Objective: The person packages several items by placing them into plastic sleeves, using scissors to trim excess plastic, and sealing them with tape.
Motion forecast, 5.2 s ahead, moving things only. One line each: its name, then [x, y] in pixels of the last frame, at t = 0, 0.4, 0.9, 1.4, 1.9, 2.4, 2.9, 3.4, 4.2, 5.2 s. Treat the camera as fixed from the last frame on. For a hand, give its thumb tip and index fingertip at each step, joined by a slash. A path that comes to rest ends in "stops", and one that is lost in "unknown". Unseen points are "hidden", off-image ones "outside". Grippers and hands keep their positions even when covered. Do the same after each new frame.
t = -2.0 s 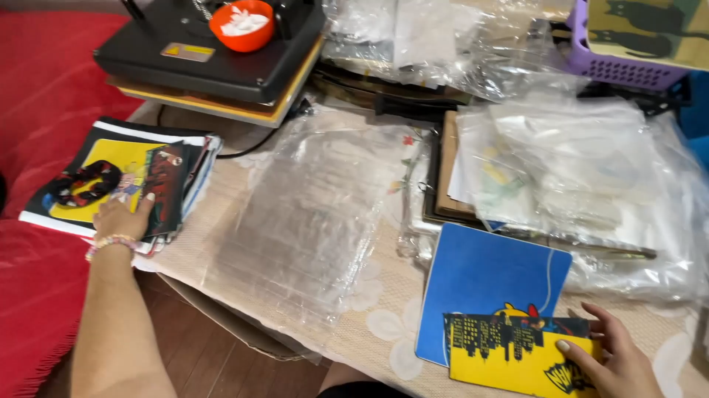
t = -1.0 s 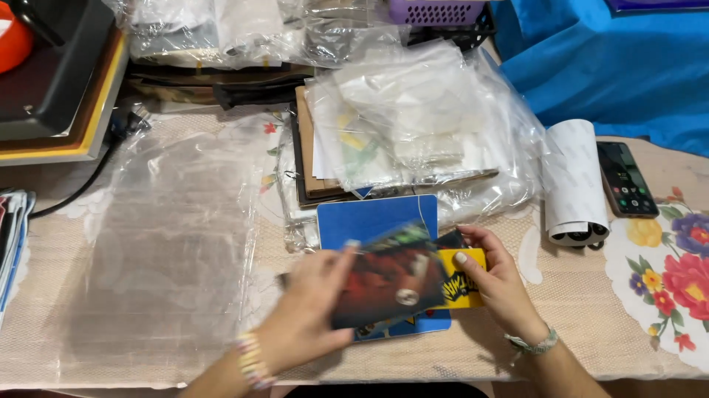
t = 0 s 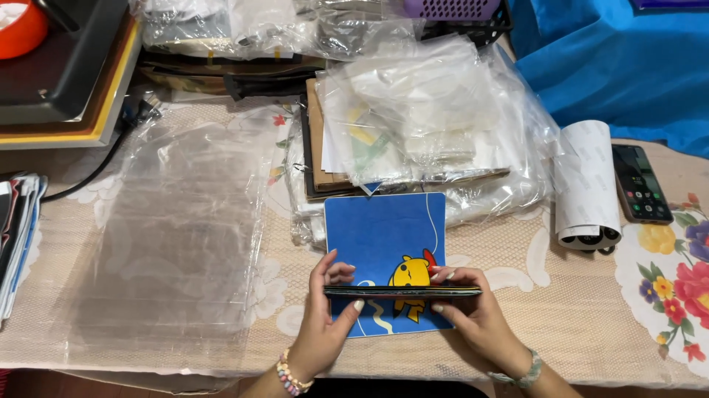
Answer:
red and black Batman pouch: [402, 295] [436, 305] [436, 314] [568, 380] [414, 329] [421, 301] stops
stack of printed pouches with yellow top: [402, 289] [432, 288] [423, 279] [559, 347] hidden hidden hidden hidden hidden hidden
blue Pikachu mouse pad: [388, 263] [391, 265] [375, 280] [386, 308] [397, 291] [399, 299] stops
loose bunch of translucent plastic bags: [412, 105] [412, 105] [412, 105] [412, 105] [412, 105] [412, 105] [411, 97] [394, 97] [373, 106] [372, 98]
left hand: [360, 301]/[335, 251] [329, 268]/[320, 242] [325, 291]/[312, 256] [357, 253]/[373, 253] [383, 243]/[387, 238] [383, 84]/[355, 94] [382, 91]/[341, 87] [357, 101]/[324, 82] [315, 117]/[305, 95] [331, 118]/[314, 92]
right hand: [438, 305]/[447, 281] [482, 297]/[482, 275] [488, 283]/[481, 261] [582, 351]/[580, 316] [459, 299]/[464, 259] [480, 104]/[491, 88] [447, 88]/[476, 85] [463, 58]/[455, 84] [467, 102]/[468, 100] [441, 73]/[436, 90]

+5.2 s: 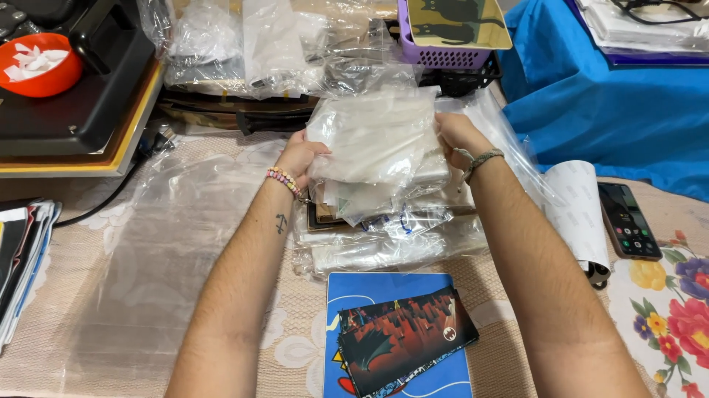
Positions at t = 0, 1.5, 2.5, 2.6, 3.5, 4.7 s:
small pack of clear plastic sleeves: hidden [492, 147] [393, 287] [391, 288] [396, 302] [396, 297]
loose bunch of translucent plastic bags: [373, 138] [391, 152] stops
left hand: [334, 155]/[320, 131] [449, 191]/[454, 190] [350, 304]/[329, 260] [348, 306]/[329, 262] [389, 354]/[392, 352] [395, 313]/[396, 310]
right hand: [437, 117]/[433, 132] [505, 134]/[508, 144] [411, 276]/[404, 245] [424, 278]/[422, 249] [458, 354]/[454, 347] [418, 327]/[408, 322]

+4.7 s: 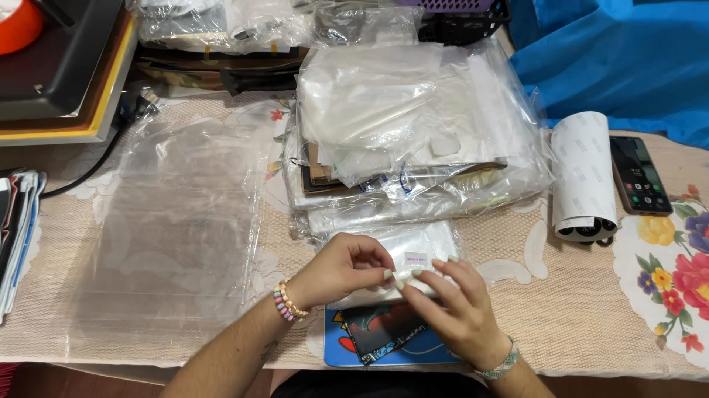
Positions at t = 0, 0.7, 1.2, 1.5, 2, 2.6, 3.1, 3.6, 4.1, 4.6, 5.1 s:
small pack of clear plastic sleeves: [393, 260] [401, 261] [435, 267] [436, 262] [423, 245] [418, 238] [411, 248] [393, 235] stops
left hand: [392, 276]/[393, 273] [400, 294]/[427, 263] [416, 249]/[412, 255] [414, 228]/[418, 236] [462, 214]/[438, 225] [388, 198]/[405, 205] [414, 232]/[412, 242] [411, 257]/[401, 238] [415, 229]/[421, 227] [411, 233]/[411, 243] [419, 240]/[404, 254]
right hand: [416, 290]/[405, 285] [412, 315]/[405, 315] [445, 347]/[444, 326] [466, 317]/[468, 302] [453, 268]/[446, 282] [459, 285]/[452, 268] [446, 273]/[452, 258] [432, 222]/[429, 225] [438, 232]/[429, 185] [431, 219]/[421, 219] [444, 205]/[438, 205]

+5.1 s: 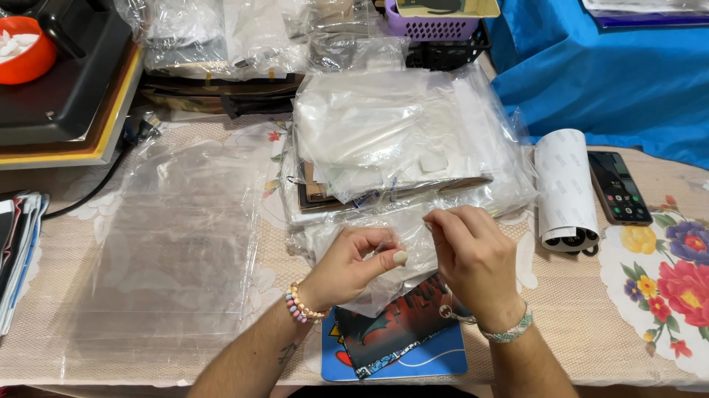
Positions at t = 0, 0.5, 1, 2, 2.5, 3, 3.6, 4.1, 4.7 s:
small pack of clear plastic sleeves: [388, 252] [386, 254] [384, 247] [382, 257] [385, 258] [387, 253] [383, 240] [385, 239] [386, 234]
left hand: [411, 251]/[398, 265] [409, 261]/[405, 272] [405, 258]/[398, 264] [410, 276]/[411, 278] [417, 286]/[410, 286] [406, 261]/[411, 252] [375, 288]/[429, 251] [371, 267]/[409, 226] [406, 272]/[414, 271]
right hand: [434, 218]/[428, 218] [440, 224]/[422, 220] [407, 251]/[405, 245] [432, 227]/[415, 227] [444, 220]/[432, 215] [450, 236]/[457, 212] [416, 253]/[419, 245] [444, 240]/[445, 244] [421, 278]/[426, 219]

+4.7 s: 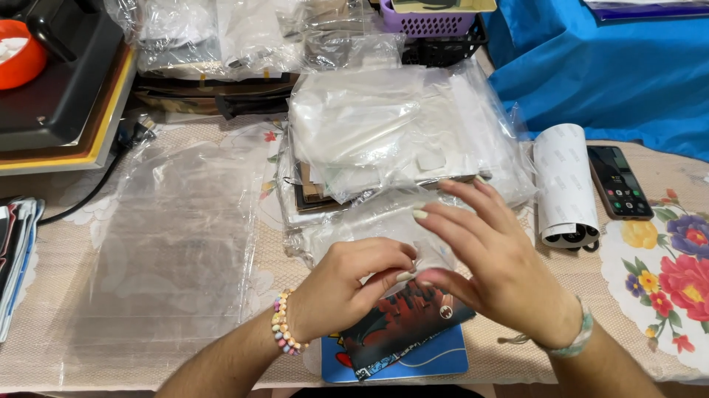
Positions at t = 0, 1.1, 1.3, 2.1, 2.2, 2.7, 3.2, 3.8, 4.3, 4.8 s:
small pack of clear plastic sleeves: [382, 234] [395, 240] [389, 241] [393, 253] [394, 256] [386, 253] stops
black-handled scissors: hidden hidden hidden [636, 240] [687, 235] [531, 203] [483, 202] [477, 206] [465, 210] [458, 217]
rolled white sheet of black stickers: [565, 186] [565, 186] [565, 183] [580, 190] stops
left hand: [403, 273]/[412, 271] [409, 262]/[425, 252] [415, 261]/[426, 244] [423, 232]/[421, 236] [424, 231]/[424, 235] [423, 206]/[420, 210] [422, 202]/[421, 207] [422, 200]/[424, 203] [427, 206]/[432, 206] [433, 207]/[439, 209]
right hand: [418, 279]/[422, 219] [598, 232]/[598, 211] [582, 236]/[574, 214] [622, 261]/[634, 244] [612, 260]/[622, 235] [559, 253]/[538, 202] [508, 245]/[488, 205] [501, 251]/[484, 219] [493, 256]/[473, 219] [474, 257]/[452, 224]

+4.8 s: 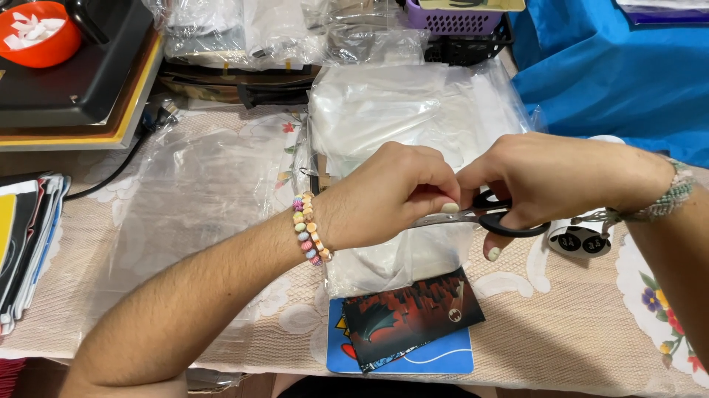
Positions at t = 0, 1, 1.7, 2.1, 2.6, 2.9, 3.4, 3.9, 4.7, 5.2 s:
small pack of clear plastic sleeves: [399, 252] [400, 243] [404, 237] [396, 236] [401, 242] [401, 242] [401, 242] [401, 242] [401, 248] [389, 269]
black-handled scissors: [474, 217] [527, 215] [518, 274] [518, 274] [518, 274] [518, 274] [518, 274] [518, 274] [518, 274] hidden
left hand: [451, 204]/[457, 206] [440, 189]/[459, 163] [437, 280]/[431, 244] [426, 285]/[421, 248] [432, 290]/[453, 284] [452, 325]/[463, 310] [479, 386]/[498, 371] [478, 325]/[484, 318] [397, 305]/[393, 296] [429, 372]/[433, 366]
right hand: [488, 258]/[467, 223] [525, 273]/[526, 222] [497, 295]/[507, 288] [454, 284]/[459, 279] [466, 290]/[463, 286] [464, 318]/[466, 315] [473, 375]/[469, 360] [479, 325]/[461, 319] [668, 264]/[680, 235] [427, 261]/[422, 280]

